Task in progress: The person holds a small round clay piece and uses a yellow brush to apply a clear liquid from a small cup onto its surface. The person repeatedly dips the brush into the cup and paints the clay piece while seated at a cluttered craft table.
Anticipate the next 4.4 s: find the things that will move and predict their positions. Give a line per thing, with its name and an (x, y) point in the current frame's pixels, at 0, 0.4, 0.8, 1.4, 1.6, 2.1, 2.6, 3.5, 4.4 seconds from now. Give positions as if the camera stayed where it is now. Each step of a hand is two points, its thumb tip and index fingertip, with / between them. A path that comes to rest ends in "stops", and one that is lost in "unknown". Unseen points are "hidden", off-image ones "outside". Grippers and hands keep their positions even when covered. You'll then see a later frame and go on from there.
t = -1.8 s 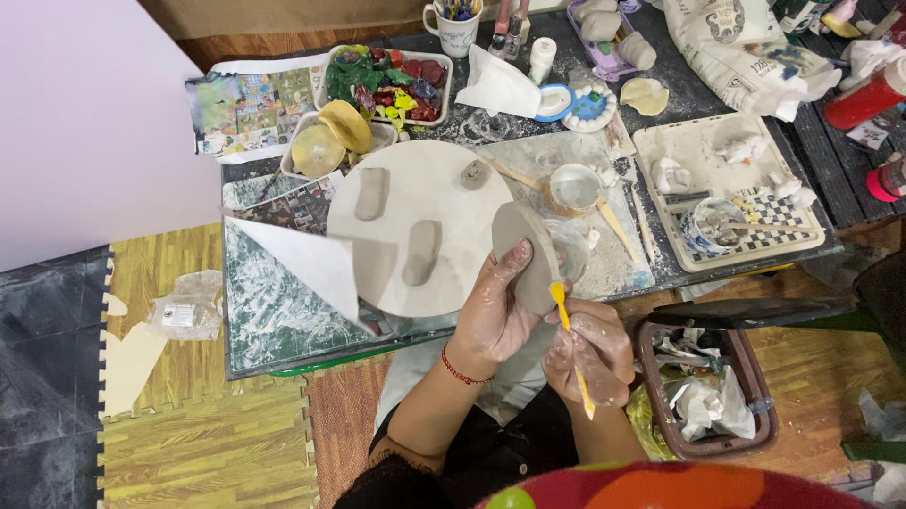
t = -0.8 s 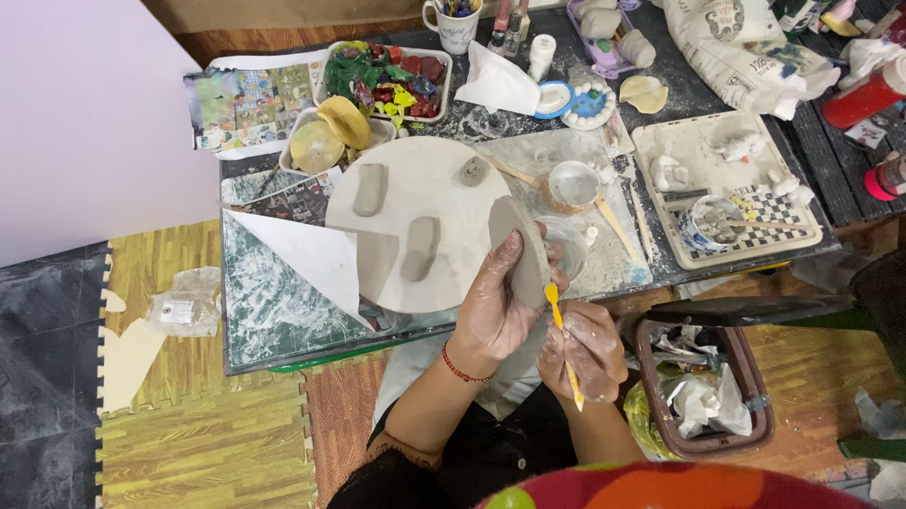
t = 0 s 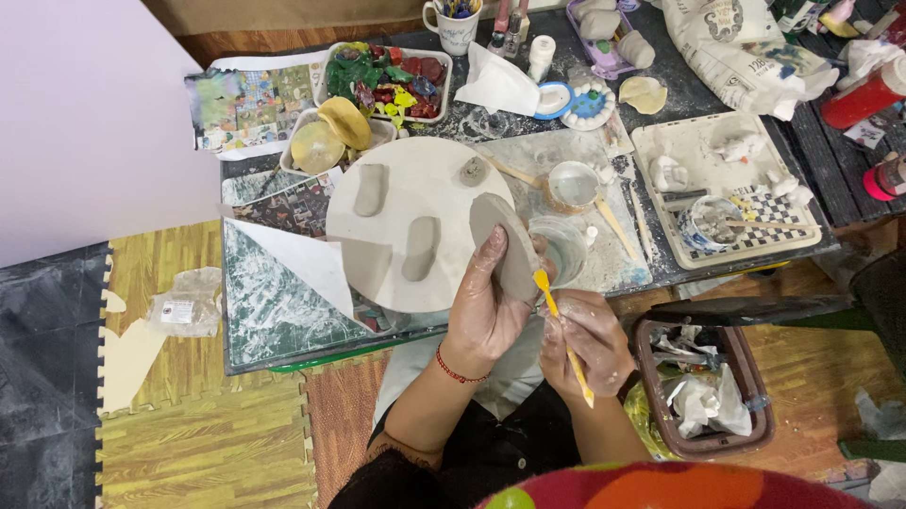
flat round gray clay disc: (505, 249) (509, 244) (509, 242) (503, 237) (502, 237) (508, 236) (494, 226) (487, 218) (499, 220)
yellow brush-like sculpting tool: (565, 338) (562, 335) (559, 335) (555, 340) (595, 335) (579, 330) (618, 311) (644, 222) (615, 220)
left hand: (493, 232)/(517, 226) (496, 228)/(522, 225) (498, 227)/(517, 222) (490, 220)/(511, 213) (487, 219)/(510, 218) (495, 218)/(519, 219) (480, 209)/(493, 200) (476, 207)/(480, 191) (489, 210)/(494, 194)
right hand: (549, 323)/(572, 326) (550, 320)/(567, 322) (547, 323)/(566, 324) (545, 329)/(555, 329) (575, 336)/(606, 316) (565, 310)/(589, 314) (615, 302)/(619, 308) (627, 210)/(630, 206) (614, 217)/(616, 215)

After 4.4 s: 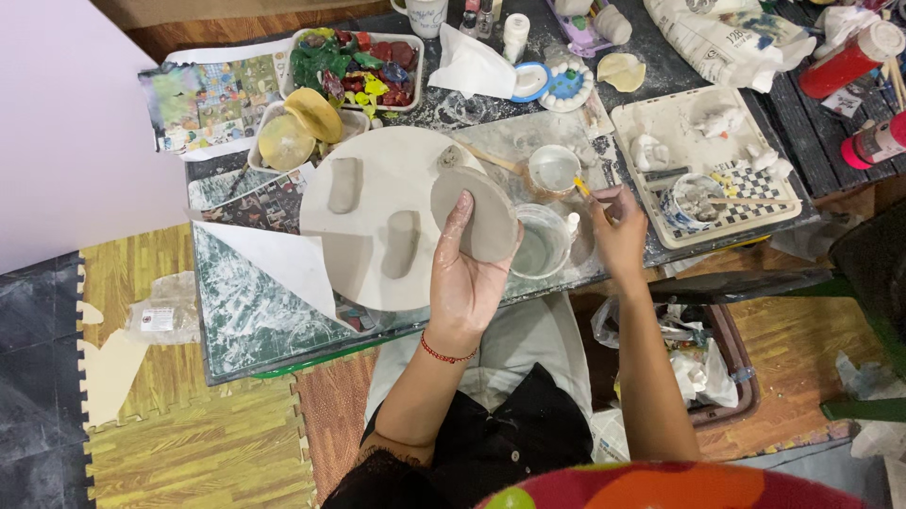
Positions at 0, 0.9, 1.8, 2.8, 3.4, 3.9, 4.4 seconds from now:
flat round gray clay disc: (474, 213) (468, 211) (459, 212) (522, 239) (519, 234) (486, 214) (531, 258)
yellow brush-like sculpting tool: (596, 205) (600, 193) (599, 203) (605, 269) (646, 227) (675, 256) (706, 288)
left hand: (463, 204)/(469, 187) (455, 201)/(460, 183) (444, 202)/(450, 183) (521, 232)/(515, 207) (535, 242)/(532, 222) (508, 221)/(497, 195) (549, 270)/(543, 235)
right hand: (594, 202)/(596, 199) (596, 195)/(599, 188) (596, 205)/(602, 193) (553, 269)/(569, 253) (640, 245)/(650, 229) (544, 237)/(548, 236) (701, 291)/(708, 285)

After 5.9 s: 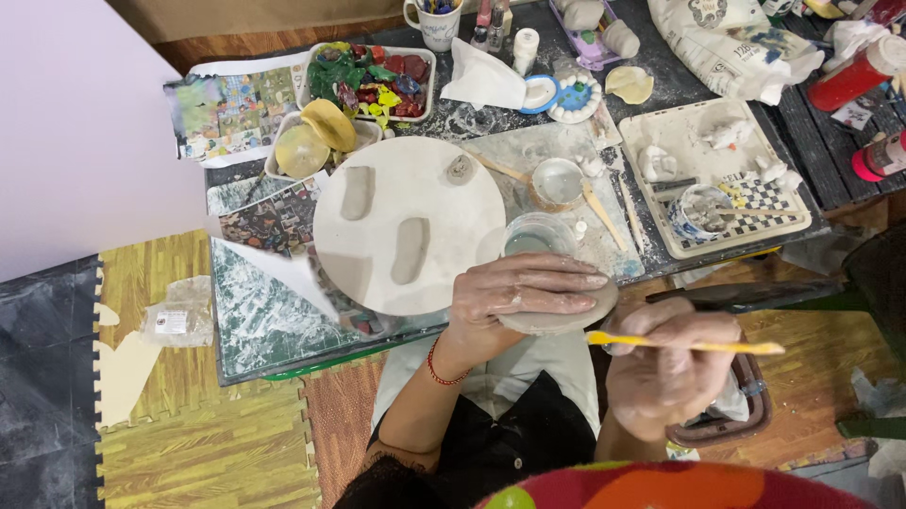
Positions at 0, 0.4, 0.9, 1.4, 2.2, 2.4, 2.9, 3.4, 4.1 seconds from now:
flat round gray clay disc: (558, 304) (563, 315) (555, 315) (554, 320) (548, 325) (552, 328) (544, 318) (535, 316) (544, 297)
yellow brush-like sculpting tool: (684, 344) (706, 348) (677, 360) (712, 348) (698, 320) (674, 333) (678, 311) (653, 315) (662, 319)
left hand: (572, 324)/(585, 301) (574, 338)/(585, 317) (560, 332)/(574, 317) (559, 331)/(577, 321) (544, 337)/(567, 333) (535, 336)/(564, 339) (547, 332)/(555, 323) (537, 327)/(533, 325) (542, 307)/(550, 283)
right hand: (678, 353)/(665, 324) (688, 353)/(687, 325) (664, 369)/(667, 346) (699, 375)/(695, 331) (705, 323)/(681, 325) (674, 339)/(661, 332) (681, 317)/(667, 317) (667, 321)/(649, 320) (579, 322)/(645, 323)

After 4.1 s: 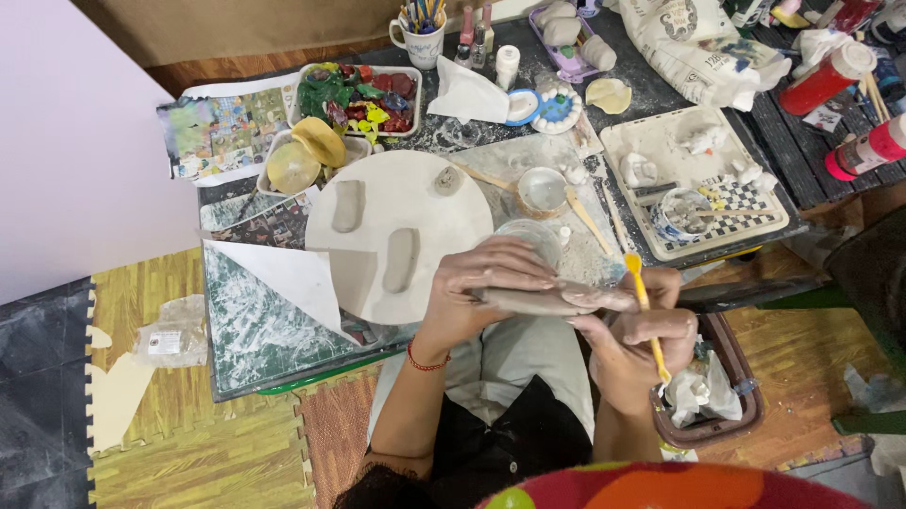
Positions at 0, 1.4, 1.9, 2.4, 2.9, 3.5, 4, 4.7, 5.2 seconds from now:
flat round gray clay disc: (535, 300) (536, 273) (541, 277) (541, 282) (530, 293) (525, 289) (523, 289) (519, 285) (533, 297)
yellow brush-like sculpting tool: (648, 318) (657, 319) (626, 310) (657, 311) (664, 316) (650, 302) (645, 306) (659, 323) (633, 342)
left hand: (534, 310)/(540, 286) (532, 287)/(546, 256) (545, 292)/(557, 265) (547, 300)/(558, 272) (534, 310)/(546, 284) (534, 307)/(538, 284) (533, 307)/(536, 285) (524, 304)/(537, 286) (530, 322)/(553, 310)
right hand: (569, 323)/(632, 322) (648, 294)/(661, 305) (612, 303)/(627, 299) (641, 295)/(652, 296) (658, 305)/(665, 303) (644, 293)/(656, 293) (632, 288)/(650, 297) (655, 304)/(657, 314) (618, 341)/(630, 335)

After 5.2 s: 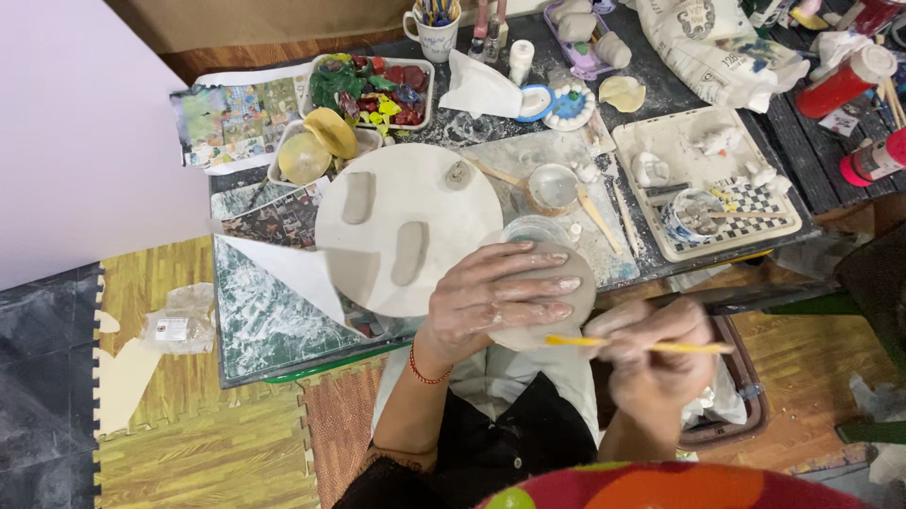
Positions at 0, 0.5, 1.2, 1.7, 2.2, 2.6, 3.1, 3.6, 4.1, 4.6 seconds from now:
flat round gray clay disc: (539, 297) (537, 304) (534, 297) (562, 285) (561, 293) (560, 290) stops
yellow brush-like sculpting tool: (638, 344) (693, 310) (676, 296) (673, 316) (672, 349) (693, 325) (656, 341) (664, 329) (701, 323) (675, 340)
left hand: (536, 322)/(559, 310) (546, 329)/(559, 320) (539, 312)/(540, 298) (547, 301)/(540, 277) (558, 311)/(570, 287) (551, 306)/(566, 285) stops
right hand: (624, 342)/(635, 336) (684, 302)/(690, 301) (676, 298)/(673, 297) (676, 316)/(670, 310) (666, 334)/(680, 326) (678, 307)/(691, 307) (633, 334)/(648, 326) (644, 316)/(653, 317) (679, 312)/(685, 322) (652, 320)/(665, 326)

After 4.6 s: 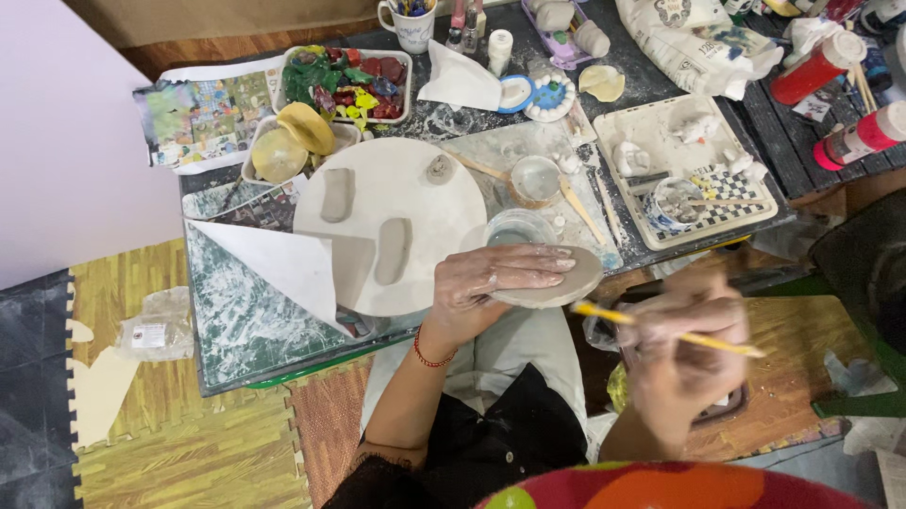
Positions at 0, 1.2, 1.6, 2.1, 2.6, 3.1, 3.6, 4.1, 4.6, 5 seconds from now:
flat round gray clay disc: (546, 279) (519, 276) (517, 275) (521, 275) (523, 274) (520, 271) (525, 272) (528, 286) (527, 286) (525, 263)
yellow brush-like sculpting tool: (667, 331) (653, 338) (665, 336) (626, 385) (641, 366) (631, 380) (650, 347) (672, 301) (657, 370) (684, 349)
left hand: (545, 295)/(553, 277) (516, 287)/(513, 276) (518, 289)/(515, 275) (521, 286)/(525, 275) (522, 292)/(529, 274) (522, 284)/(525, 268) (529, 291)/(531, 272) (520, 300)/(525, 286) (525, 298)/(522, 283) (527, 267)/(511, 222)
right hand: (643, 311)/(656, 317) (643, 325)/(652, 320) (648, 320)/(655, 317) (589, 354)/(596, 358) (605, 323)/(640, 320) (593, 345)/(604, 344) (609, 320)/(627, 322) (648, 280)/(657, 288) (631, 333)/(650, 342) (668, 331)/(683, 325)

